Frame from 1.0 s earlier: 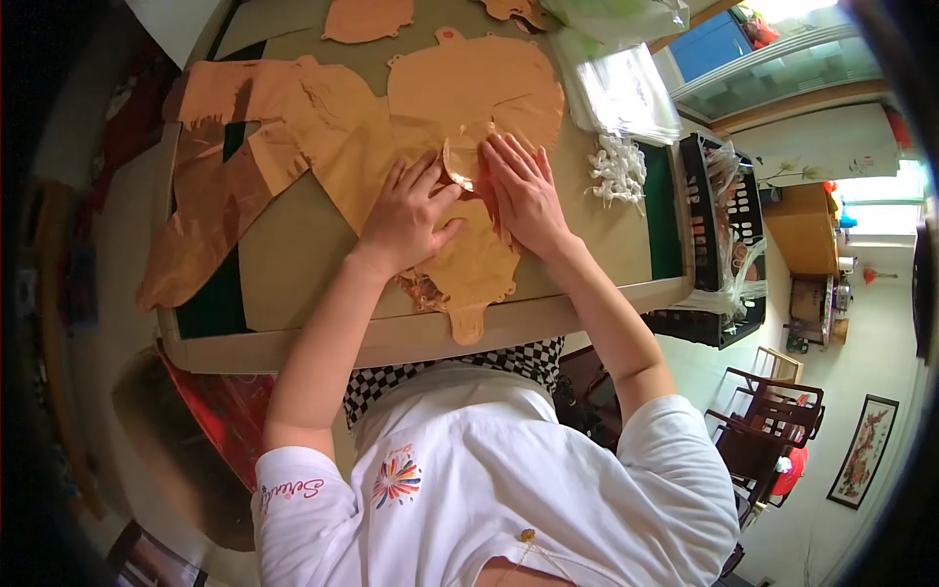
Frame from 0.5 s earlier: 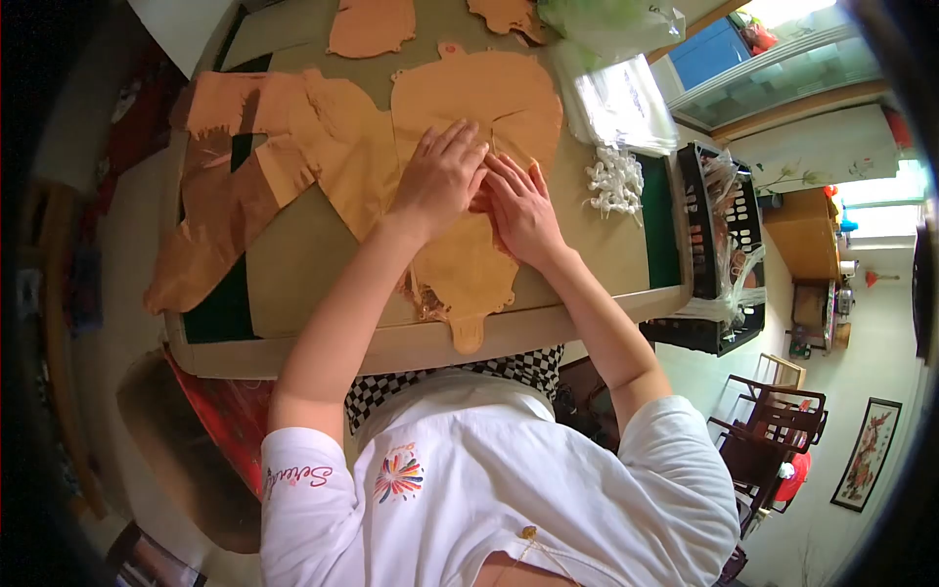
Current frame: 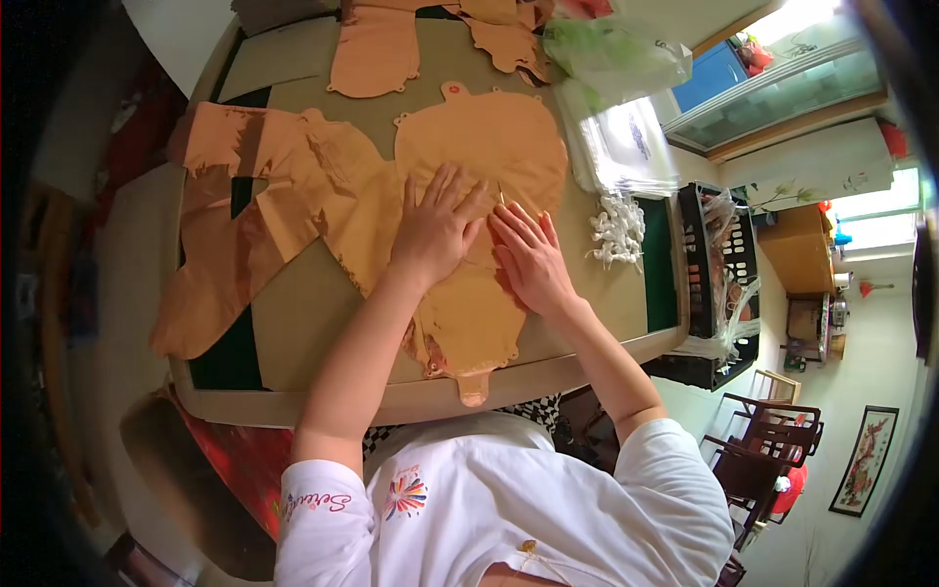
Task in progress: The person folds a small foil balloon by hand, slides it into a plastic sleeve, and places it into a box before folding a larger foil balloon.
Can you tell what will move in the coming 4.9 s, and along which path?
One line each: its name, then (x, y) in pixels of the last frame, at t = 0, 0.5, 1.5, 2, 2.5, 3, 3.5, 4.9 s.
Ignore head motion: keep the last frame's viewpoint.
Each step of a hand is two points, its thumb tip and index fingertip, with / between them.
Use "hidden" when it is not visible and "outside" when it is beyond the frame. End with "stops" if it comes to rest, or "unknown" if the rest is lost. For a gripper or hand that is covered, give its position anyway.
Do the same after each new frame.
left hand: (475, 220)/(478, 186) (476, 224)/(478, 191) (473, 223)/(467, 203) (471, 228)/(474, 204) stops
right hand: (502, 248)/(495, 215) (531, 159)/(533, 132) (501, 249)/(494, 215) (499, 251)/(492, 216) (527, 118)/(536, 102) (497, 60)/(507, 52) (518, 112)/(531, 109) (479, 153)/(498, 112)

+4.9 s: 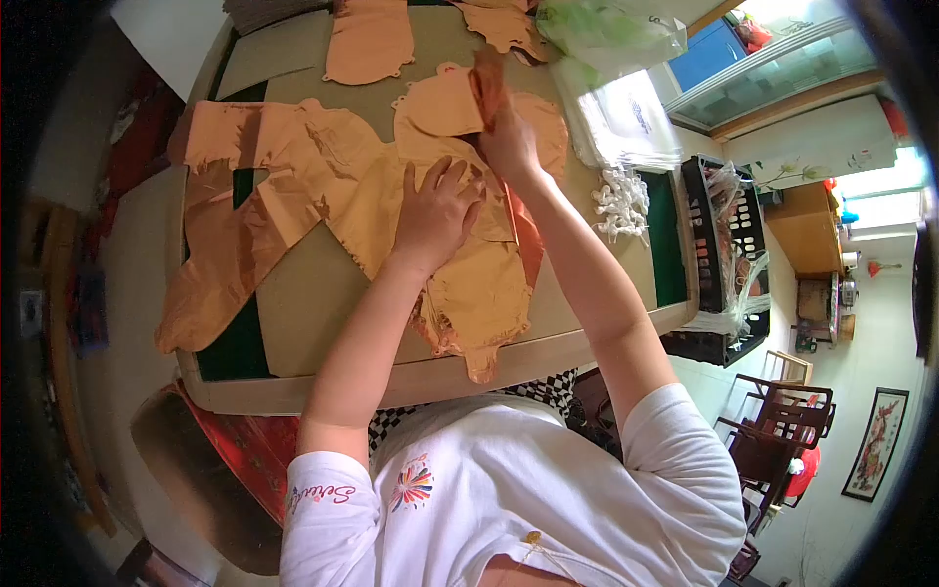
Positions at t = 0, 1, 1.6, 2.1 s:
right hand: (478, 131)/(494, 91) (482, 144)/(478, 118) (510, 155)/(507, 122) (500, 161)/(506, 121)

